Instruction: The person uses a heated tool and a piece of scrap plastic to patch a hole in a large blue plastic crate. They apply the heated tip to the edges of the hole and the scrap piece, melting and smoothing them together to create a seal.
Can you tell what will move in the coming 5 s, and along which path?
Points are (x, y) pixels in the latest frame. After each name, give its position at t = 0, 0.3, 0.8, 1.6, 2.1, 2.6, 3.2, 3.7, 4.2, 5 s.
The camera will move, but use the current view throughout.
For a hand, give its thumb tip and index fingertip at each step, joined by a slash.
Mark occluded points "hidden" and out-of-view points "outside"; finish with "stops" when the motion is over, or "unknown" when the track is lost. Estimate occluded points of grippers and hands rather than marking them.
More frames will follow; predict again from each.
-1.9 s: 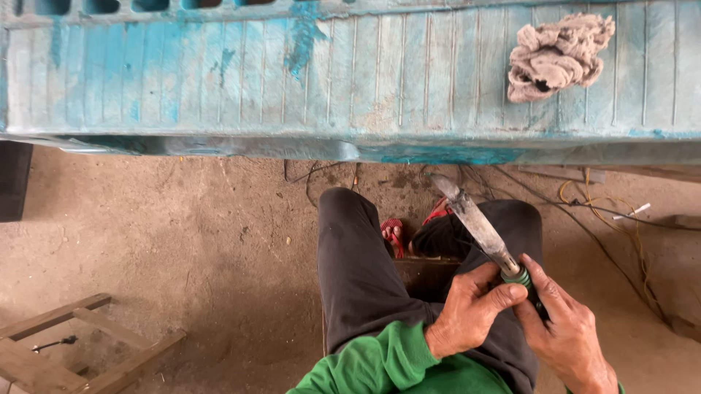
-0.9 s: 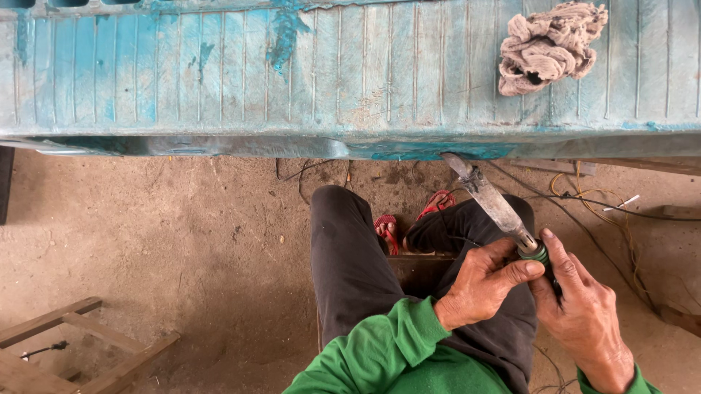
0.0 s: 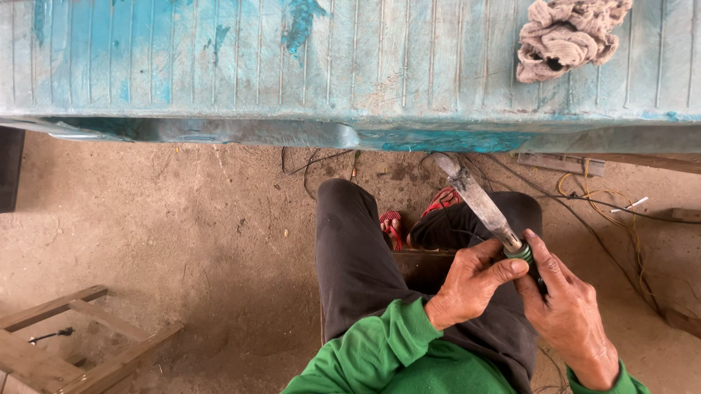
green-handled soldering iron: (486, 212) (488, 209) (460, 210) (438, 205) (437, 205) (435, 204) (441, 203) (438, 206) (434, 208) (475, 213)
left hand: (521, 263)/(527, 257) (508, 259)/(515, 252) (477, 259)/(475, 242) (450, 235)/(446, 219) (448, 233)/(444, 220) (447, 232)/(443, 219) (448, 232)/(443, 219) (447, 233)/(444, 219) (447, 233)/(444, 224) (490, 249)/(485, 236)
right hand: (517, 273)/(532, 230) (507, 270)/(521, 231) (459, 258)/(474, 230) (424, 240)/(438, 208) (424, 240)/(440, 207) (424, 237)/(442, 206) (425, 239)/(443, 208) (426, 238)/(443, 210) (425, 239)/(441, 209) (466, 248)/(482, 225)

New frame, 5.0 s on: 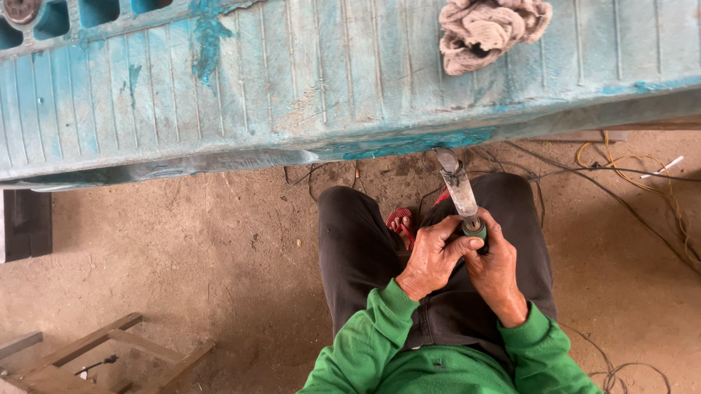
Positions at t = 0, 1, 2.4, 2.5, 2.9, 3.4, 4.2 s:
green-handled soldering iron: (464, 200) (539, 197) (553, 200) (554, 198) (560, 201) (558, 202) (554, 201)
left hand: (479, 240)/(476, 224) (580, 261)/(585, 247) (600, 257)/(602, 249) (600, 260)/(602, 251) (599, 263)/(602, 253) (601, 275)/(599, 262) (602, 268)/(595, 264)
right hand: (462, 237)/(477, 210) (566, 264)/(591, 217) (586, 271)/(608, 215) (589, 270)/(613, 215) (591, 274)/(628, 217) (590, 280)/(618, 228) (590, 279)/(616, 224)

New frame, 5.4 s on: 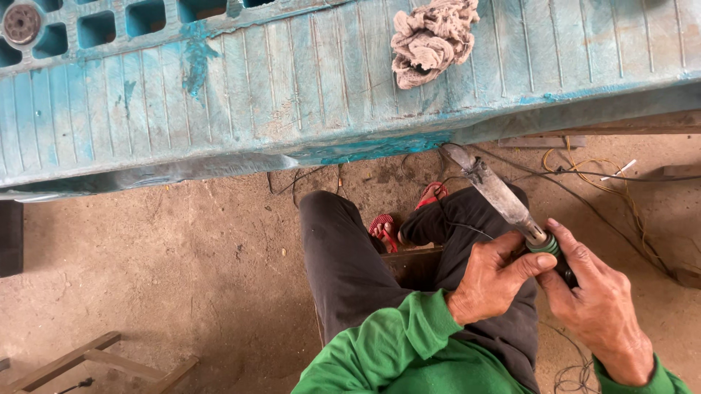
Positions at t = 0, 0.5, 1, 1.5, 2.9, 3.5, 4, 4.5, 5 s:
green-handled soldering iron: (507, 205) (512, 202) (490, 232) (518, 224) (538, 213) (529, 223) (519, 225) (464, 230) (425, 237)
left hand: (548, 258)/(547, 255) (554, 252)/(553, 248) (517, 282)/(520, 254) (556, 272)/(561, 251) (594, 267)/(581, 241) (573, 280)/(574, 254) (569, 286)/(556, 265) (474, 281)/(471, 266) (414, 282)/(422, 268)
right hand: (542, 267)/(555, 222) (551, 261)/(559, 212) (512, 301)/(493, 268) (548, 288)/(516, 265) (590, 270)/(538, 259) (572, 283)/(529, 263) (570, 290)/(518, 273) (468, 290)/(443, 293) (419, 292)/(393, 296)

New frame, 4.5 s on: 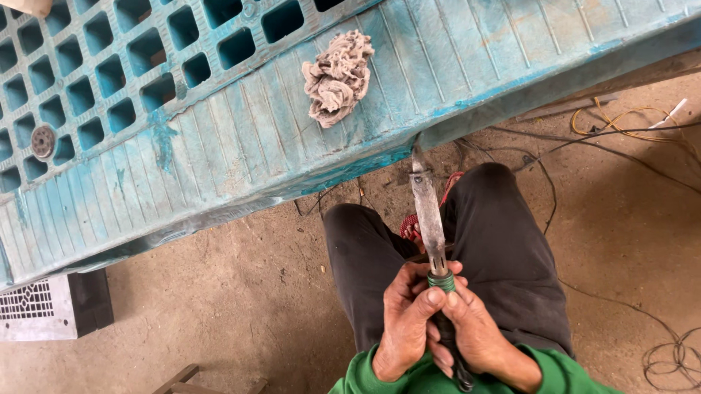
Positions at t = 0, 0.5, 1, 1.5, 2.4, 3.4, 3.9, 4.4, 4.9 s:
green-handled soldering iron: (433, 235) (400, 247) (475, 228) (485, 186) (445, 222) (473, 203) (462, 206) (448, 206) (450, 213)
left hand: (437, 288)/(441, 271) (387, 294)/(399, 278) (501, 276)/(507, 261) (526, 221)/(531, 208) (475, 271)/(481, 251) (508, 244)/(514, 227) (497, 251)/(503, 236) (476, 251)/(482, 231) (474, 264)/(480, 245)
right hand: (450, 292)/(429, 298) (404, 301)/(384, 306) (520, 282)/(525, 242) (543, 227)/(539, 178) (488, 278)/(490, 233) (524, 248)/(528, 198) (503, 251)/(512, 208) (487, 248)/(495, 207) (487, 262)/(496, 223)

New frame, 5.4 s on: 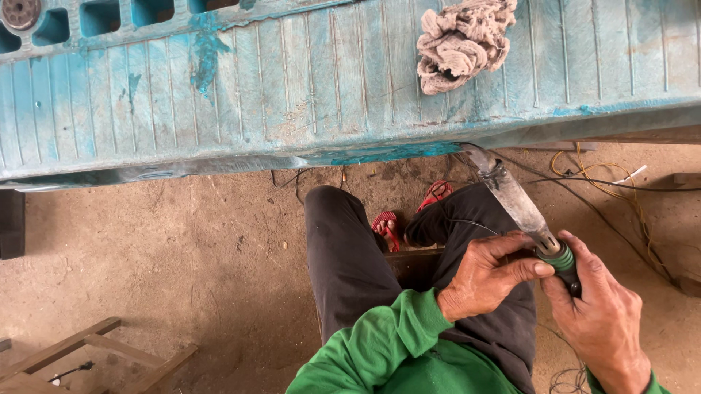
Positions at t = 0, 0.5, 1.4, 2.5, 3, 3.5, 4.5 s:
green-handled soldering iron: (522, 211) (510, 207) (492, 204) (503, 205) (428, 225) (411, 215) (384, 215)
left hand: (544, 270)/(550, 253) (534, 261)/(538, 245) (521, 253)/(526, 233) (525, 266)/(529, 250) (440, 277)/(444, 250) (418, 260)/(416, 238) (374, 251)/(371, 226)
right hand: (542, 270)/(568, 232) (536, 265)/(556, 224) (525, 254)/(544, 214) (529, 265)/(552, 230) (438, 281)/(444, 256) (407, 266)/(409, 260) (359, 269)/(357, 257)

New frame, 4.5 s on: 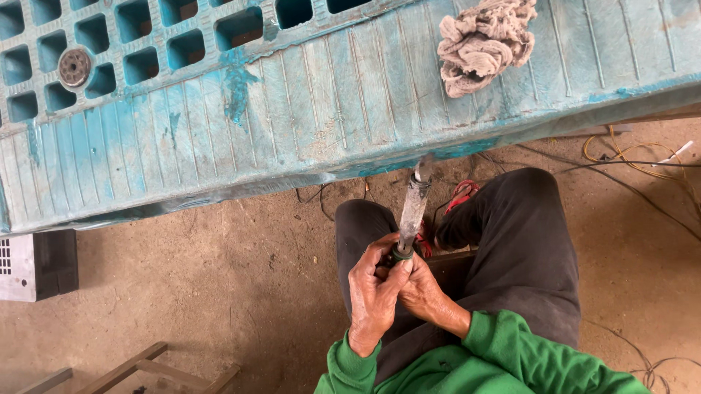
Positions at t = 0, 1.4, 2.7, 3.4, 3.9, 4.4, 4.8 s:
green-handled soldering iron: (411, 218) (503, 222) (534, 206) (551, 214) (523, 224) (526, 221) (545, 212)
left hand: (407, 255)/(401, 231) (541, 283)/(538, 262) (582, 266)/(581, 247) (591, 286)/(588, 272) (565, 283)/(568, 268) (571, 281)/(570, 266) (590, 276)/(581, 263)
right hand: (390, 273)/(386, 261) (539, 286)/(552, 245) (596, 268)/(616, 218) (606, 292)/(624, 239) (578, 297)/(588, 247) (580, 291)/(594, 242) (600, 284)/(616, 232)

